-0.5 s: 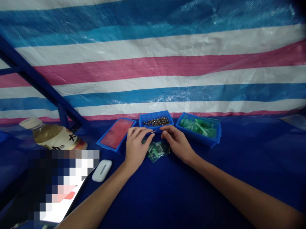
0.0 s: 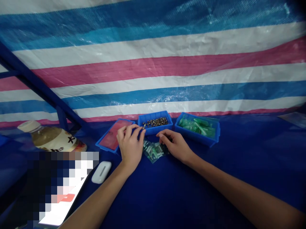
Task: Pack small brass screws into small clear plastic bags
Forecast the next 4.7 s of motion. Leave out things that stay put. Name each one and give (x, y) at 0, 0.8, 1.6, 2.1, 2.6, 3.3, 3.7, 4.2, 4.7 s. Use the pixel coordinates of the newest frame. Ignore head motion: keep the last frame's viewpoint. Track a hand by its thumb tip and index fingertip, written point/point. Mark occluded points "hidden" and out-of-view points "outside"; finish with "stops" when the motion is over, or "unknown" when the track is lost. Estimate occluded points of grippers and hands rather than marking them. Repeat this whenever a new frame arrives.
small brass screw: hidden hidden (160, 145) (157, 140) (145, 127) hidden hidden hidden hidden
left hand: (145, 132)/(143, 127) (170, 155)/(173, 149) (164, 149)/(164, 145) (157, 143)/(159, 137) (146, 134)/(147, 128) (167, 153)/(168, 145) (172, 158)/(172, 150) (165, 153)/(172, 147) (164, 155)/(168, 151)
right hand: (161, 135)/(157, 138) (175, 124)/(168, 130) (164, 131)/(161, 136) (157, 140)/(156, 142) (159, 136)/(158, 139) (179, 123)/(161, 134) (184, 121)/(163, 129) (181, 122)/(161, 132) (177, 123)/(161, 135)

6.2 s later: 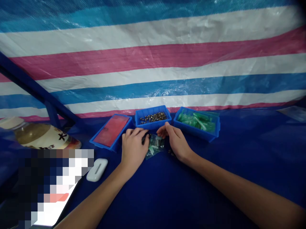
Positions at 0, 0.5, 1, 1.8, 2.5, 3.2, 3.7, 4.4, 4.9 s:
left hand: (149, 135)/(150, 130) (150, 137)/(151, 136) (140, 127)/(143, 124) (166, 150)/(169, 144) (169, 153)/(172, 150) (142, 127)/(142, 122) (154, 137)/(157, 132) (165, 147)/(166, 144) (144, 128)/(143, 124)
right hand: (167, 122)/(158, 134) (162, 125)/(156, 136) (160, 126)/(156, 136) (168, 120)/(160, 132) (170, 119)/(161, 129) (166, 122)/(157, 133) (167, 121)/(158, 132) (174, 117)/(161, 127) (172, 118)/(160, 128)

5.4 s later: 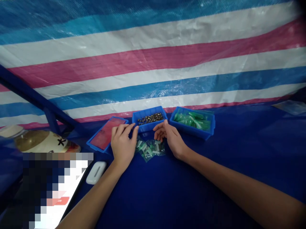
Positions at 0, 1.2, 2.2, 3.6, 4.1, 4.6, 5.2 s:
bunch of small green-tinted screw bags: (156, 148) (146, 134) (156, 123) hidden hidden hidden hidden
small green-tinted bag of screws: (147, 154) (147, 154) (147, 154) (147, 154) (147, 154) (147, 154) (150, 146)
left hand: (137, 129)/(136, 123) (147, 132)/(150, 135) (153, 126)/(152, 125) (199, 129)/(200, 128) (208, 134)/(204, 135) (141, 126)/(146, 131) (137, 136)/(140, 139)
right hand: (166, 120)/(156, 132) (149, 138)/(153, 143) (147, 147)/(150, 154) unknown

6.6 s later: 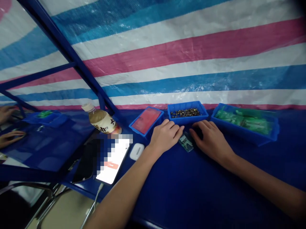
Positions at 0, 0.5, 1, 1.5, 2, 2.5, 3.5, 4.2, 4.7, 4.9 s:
small green-tinted bag of screws: (186, 142) (186, 142) (186, 142) (186, 142) (186, 142) (186, 142) (186, 142) (186, 142) (188, 140) (191, 134)
left hand: (182, 129)/(176, 133) (184, 130)/(178, 133) (184, 131)/(178, 133) (185, 131)/(178, 134) (188, 136)/(187, 130) (185, 131)/(184, 129) (185, 131)/(186, 129) (175, 118)/(174, 116) (175, 121)/(175, 116) (183, 127)/(181, 119)
right hand: (191, 131)/(193, 129) (193, 132)/(190, 130) (191, 133)/(188, 129) (195, 131)/(189, 127) (192, 131)/(189, 120) (188, 133)/(185, 130) (190, 131)/(186, 133) (187, 134)/(184, 136) (181, 146)/(186, 136) (185, 139)/(188, 136)

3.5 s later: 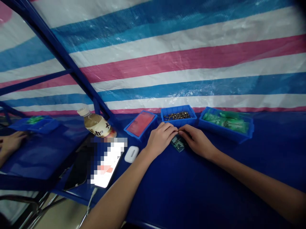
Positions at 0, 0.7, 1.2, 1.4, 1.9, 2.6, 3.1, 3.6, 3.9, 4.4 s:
small green-tinted bag of screws: (178, 144) (178, 144) (179, 141) (182, 135) (181, 127) (179, 124) (218, 121) hidden hidden hidden
small green-tinted bag of screws: hidden (167, 136) (167, 136) (167, 136) (167, 136) (167, 136) (167, 136) (167, 136) (170, 136) (176, 137)
left hand: (176, 133)/(177, 131) (166, 121)/(166, 119) (167, 123)/(167, 119) (173, 128)/(173, 121) (178, 130)/(176, 130) (180, 130)/(177, 133) (210, 123)/(210, 123) (240, 123)/(236, 124) (186, 126)/(184, 126) (176, 136)/(176, 136)
right hand: (180, 132)/(177, 135) (178, 135)/(175, 137) (173, 147)/(177, 137) (176, 140)/(179, 137) (185, 128)/(184, 121) (184, 128)/(185, 137) (177, 149)/(174, 145) (179, 150)/(171, 141) (179, 140)/(180, 143) (180, 135)/(182, 139)

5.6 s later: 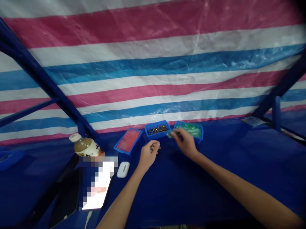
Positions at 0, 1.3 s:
right hand: (174, 132)/(175, 131) (189, 139)/(189, 130)

